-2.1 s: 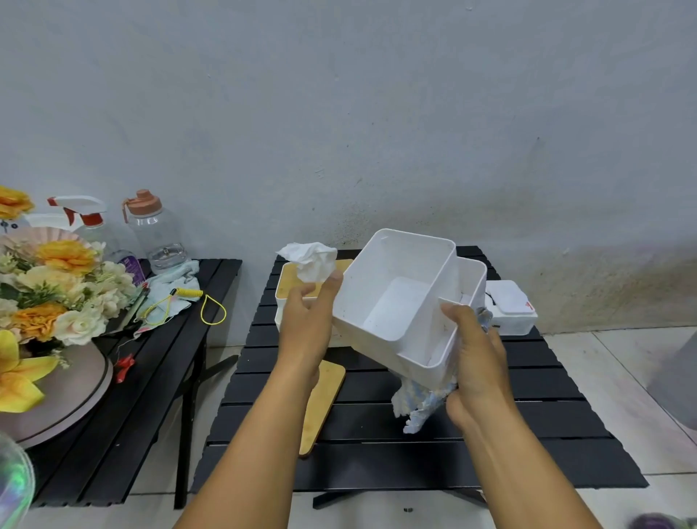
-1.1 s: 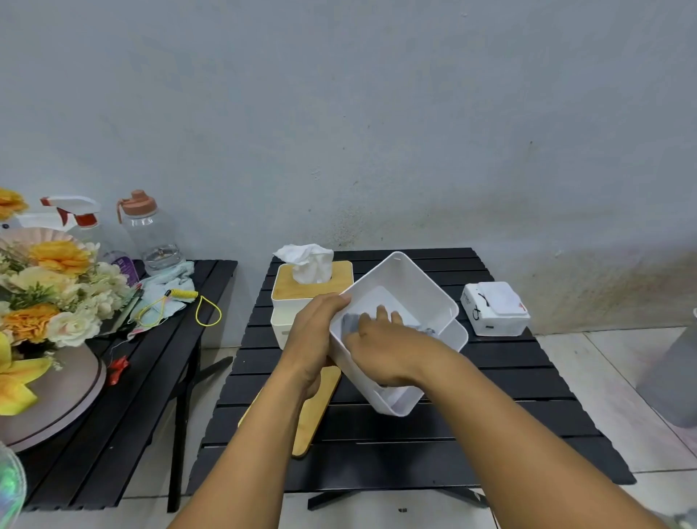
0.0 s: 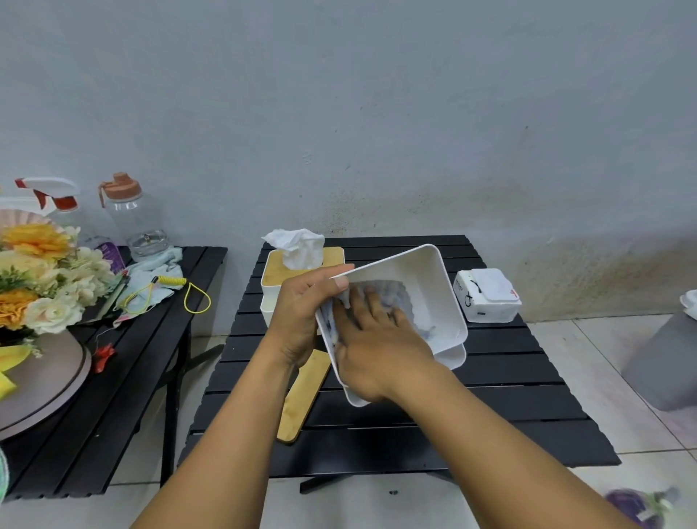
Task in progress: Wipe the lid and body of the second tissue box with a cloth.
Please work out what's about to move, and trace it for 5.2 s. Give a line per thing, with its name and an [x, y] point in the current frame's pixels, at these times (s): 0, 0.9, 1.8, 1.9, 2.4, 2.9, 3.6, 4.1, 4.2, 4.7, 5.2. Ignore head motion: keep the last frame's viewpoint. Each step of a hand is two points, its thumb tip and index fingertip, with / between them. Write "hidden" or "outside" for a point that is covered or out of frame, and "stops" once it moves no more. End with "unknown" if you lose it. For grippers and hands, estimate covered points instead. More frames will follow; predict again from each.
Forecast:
white plastic tissue box body with compartments: [399, 320] [396, 324] [387, 322] [390, 321] [391, 323] [385, 327] [369, 321] [374, 333] [370, 329] [381, 309] [376, 305]
blue striped cloth: [381, 302] [368, 301] [352, 331] [351, 330] [329, 322] [317, 324] [338, 342] [323, 360] [325, 360] [346, 327] [372, 315]
left hand: [344, 281]/[356, 282] [351, 274]/[358, 285] [337, 276]/[347, 282] [336, 275]/[348, 281] [337, 279]/[346, 285] [315, 273]/[328, 292] [318, 266]/[324, 274] [327, 271]/[327, 272] [323, 269]/[324, 273] [345, 288]/[326, 249] [334, 294]/[344, 268]
right hand: [342, 341]/[342, 289] [349, 329]/[361, 284] [341, 361]/[344, 351] [340, 361]/[348, 346] [331, 333]/[316, 316] [319, 326]/[291, 311] [349, 346]/[351, 364] [332, 360]/[319, 362] [336, 358]/[338, 371] [367, 344]/[349, 323] [372, 348]/[385, 331]

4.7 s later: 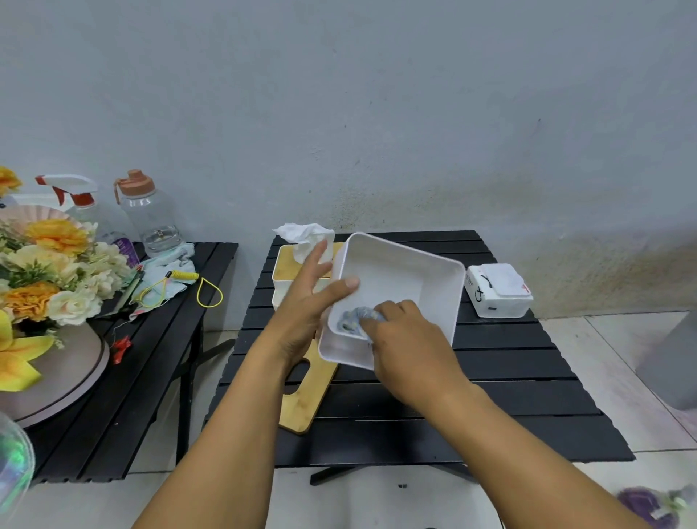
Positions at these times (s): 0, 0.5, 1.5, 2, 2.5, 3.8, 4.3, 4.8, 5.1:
white plastic tissue box body with compartments: [392, 302] [387, 297] [390, 300] [388, 305] [371, 289] [403, 311] [420, 320] [433, 327] [432, 330]
blue striped cloth: [357, 321] [384, 308] [397, 284] [376, 317] [406, 255] [511, 318] [518, 373] [517, 387] [525, 398]
left hand: [357, 281]/[338, 244] [346, 288]/[355, 262] [349, 275]/[359, 266] [347, 273]/[341, 254] [329, 260]/[343, 278] [335, 283]/[350, 292] [347, 288]/[360, 297] [359, 292]/[371, 301] [362, 295]/[373, 307]
right hand: [378, 337]/[361, 316] [384, 340]/[396, 325] [414, 294]/[400, 279] [397, 306]/[398, 324] [418, 283]/[410, 248] [505, 281]/[526, 279] [514, 316]/[514, 323] [497, 339]/[507, 332] [499, 324]/[497, 353]

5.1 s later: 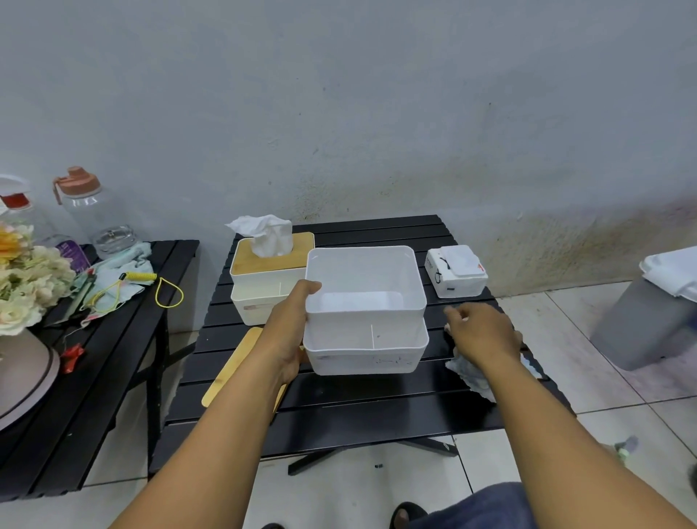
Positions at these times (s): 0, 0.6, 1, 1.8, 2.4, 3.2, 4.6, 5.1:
white plastic tissue box body with compartments: [365, 311] [370, 329] [359, 338] stops
wooden lid with oval slot: [240, 363] [240, 363] [262, 374] [231, 330] [267, 286] [302, 308] [294, 290] [297, 294]
blue striped cloth: [477, 371] [497, 344] [497, 344] [471, 355] [471, 297] [308, 266] [304, 282] [313, 270]
left hand: [315, 284]/[328, 295] [323, 294]/[334, 310] [297, 381]/[237, 335] [246, 305]/[246, 329] [236, 256]/[279, 292] [290, 268]/[335, 275] [264, 257]/[315, 270] [273, 261]/[321, 287]
right hand: [454, 303]/[453, 330] [413, 303]/[404, 312] [407, 311]/[399, 322] [441, 341]/[464, 329] [490, 283]/[486, 282] [317, 289]/[317, 241] [329, 299]/[316, 265] [331, 288]/[320, 250]

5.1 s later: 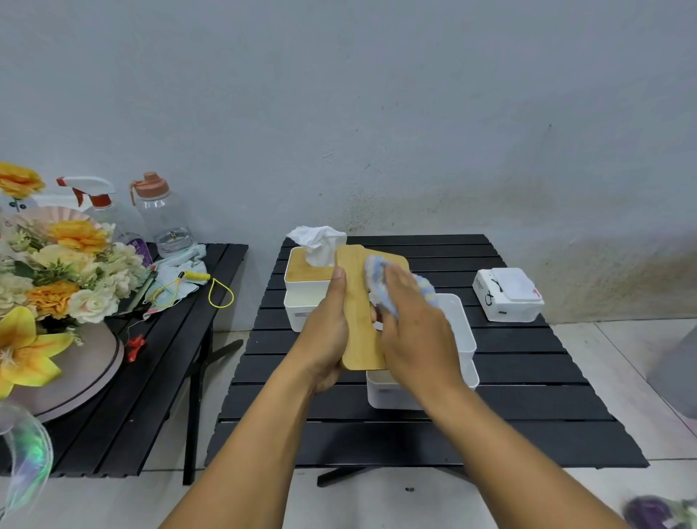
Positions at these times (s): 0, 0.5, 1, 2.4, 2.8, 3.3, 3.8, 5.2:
wooden lid with oval slot: [370, 308] [361, 291] [364, 297] [364, 301] [367, 300] [349, 299] [348, 285] [363, 290]
blue striped cloth: [384, 285] [394, 298] [392, 329] [384, 315] [387, 367] [381, 296] [375, 306] [378, 313]
left hand: [338, 273]/[383, 301] [321, 261]/[373, 282] [320, 271]/[373, 292] [325, 273]/[378, 291] [344, 285]/[356, 289] [328, 275]/[350, 277] [314, 265]/[327, 266] [326, 267]/[366, 279]
right hand: [393, 303]/[384, 265] [403, 334]/[378, 290] [392, 366]/[361, 319] [371, 367]/[351, 301] [385, 308]/[391, 291] [374, 344]/[361, 294] [370, 364]/[356, 301] [360, 371]/[340, 318]

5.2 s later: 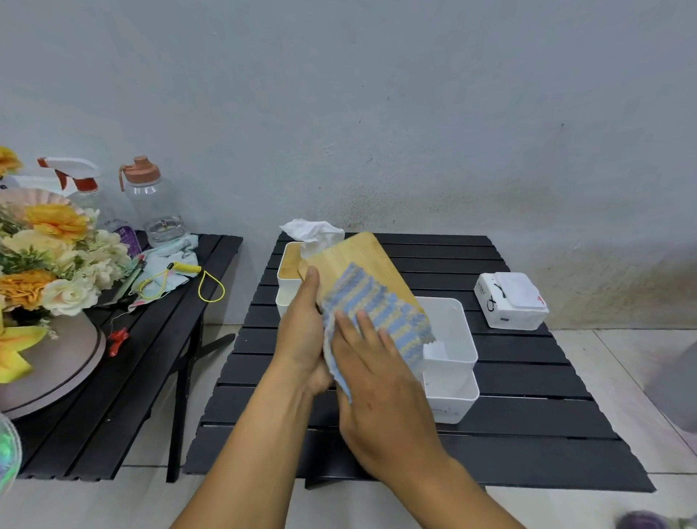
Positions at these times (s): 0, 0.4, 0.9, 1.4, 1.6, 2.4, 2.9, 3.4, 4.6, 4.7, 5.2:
wooden lid with oval slot: [359, 292] [352, 287] [381, 333] [360, 289] [360, 292] [353, 289] [372, 277] [378, 294] [356, 296] [344, 295] [312, 284]
blue striped cloth: [375, 319] [381, 316] [402, 278] [392, 306] [385, 311] [438, 316] [443, 301] [453, 296] [433, 283] [416, 289] [395, 318]
left hand: [321, 266]/[363, 281] [303, 268]/[353, 278] [358, 280]/[385, 280] [333, 267]/[367, 279] [329, 271]/[363, 278] [323, 271]/[339, 274] [352, 285]/[345, 268] [345, 288]/[346, 291] [329, 275]/[331, 270] [314, 279]/[316, 273] [265, 275]/[280, 264]
right hand: [352, 381]/[334, 322] [353, 388]/[344, 320] [360, 300]/[363, 247] [345, 356]/[356, 281] [346, 359]/[348, 307] [469, 253]/[447, 277] [430, 280]/[438, 256] [438, 269]/[444, 274] [429, 290]/[416, 273] [399, 311]/[400, 272] [425, 269]/[412, 253]

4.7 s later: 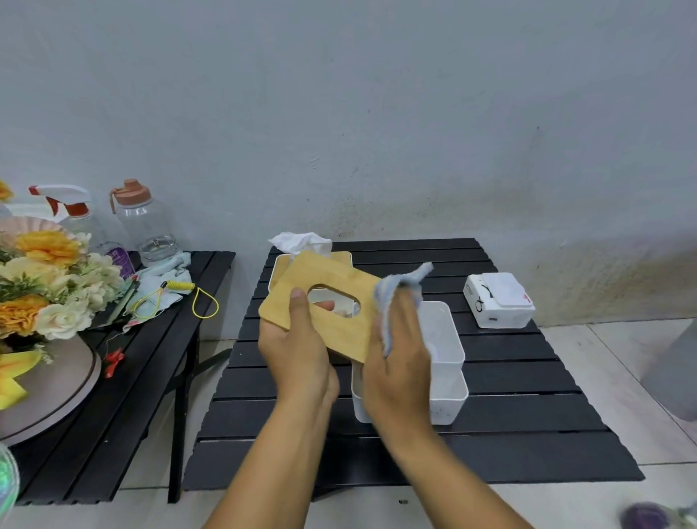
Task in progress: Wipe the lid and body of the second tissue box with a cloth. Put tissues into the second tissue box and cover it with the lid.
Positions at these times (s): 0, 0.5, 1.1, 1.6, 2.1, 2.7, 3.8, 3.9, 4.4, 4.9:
white plastic tissue box body with compartments: [430, 363] [430, 363] [430, 363] [430, 363] [430, 363] [409, 365] stops
wooden lid with oval slot: [330, 304] [299, 295] [342, 309] [344, 307] [339, 294] [280, 378] [304, 389] stops
blue striped cloth: [396, 294] [370, 326] [509, 356] [511, 376] [521, 381] stops
white tissue pack: [499, 300] [499, 300] [499, 300] [499, 300] [499, 300] [499, 300] [490, 294] [487, 294] [498, 248] [362, 281]
left hand: [301, 290]/[302, 284] [253, 289]/[268, 277] [301, 287]/[308, 270] [308, 301]/[310, 277] [314, 310]/[304, 303] [260, 345]/[254, 337] [293, 343]/[277, 334] [296, 339]/[278, 331] [305, 289]/[301, 287] [325, 254]/[381, 254]
right hand: [383, 316]/[382, 279] [403, 275]/[389, 260] [498, 335]/[492, 323] [484, 354]/[475, 353] [501, 316]/[486, 324] [455, 341]/[450, 330] [470, 305]/[502, 288] [469, 305]/[499, 289] [480, 255]/[516, 236] [338, 305]/[376, 255]

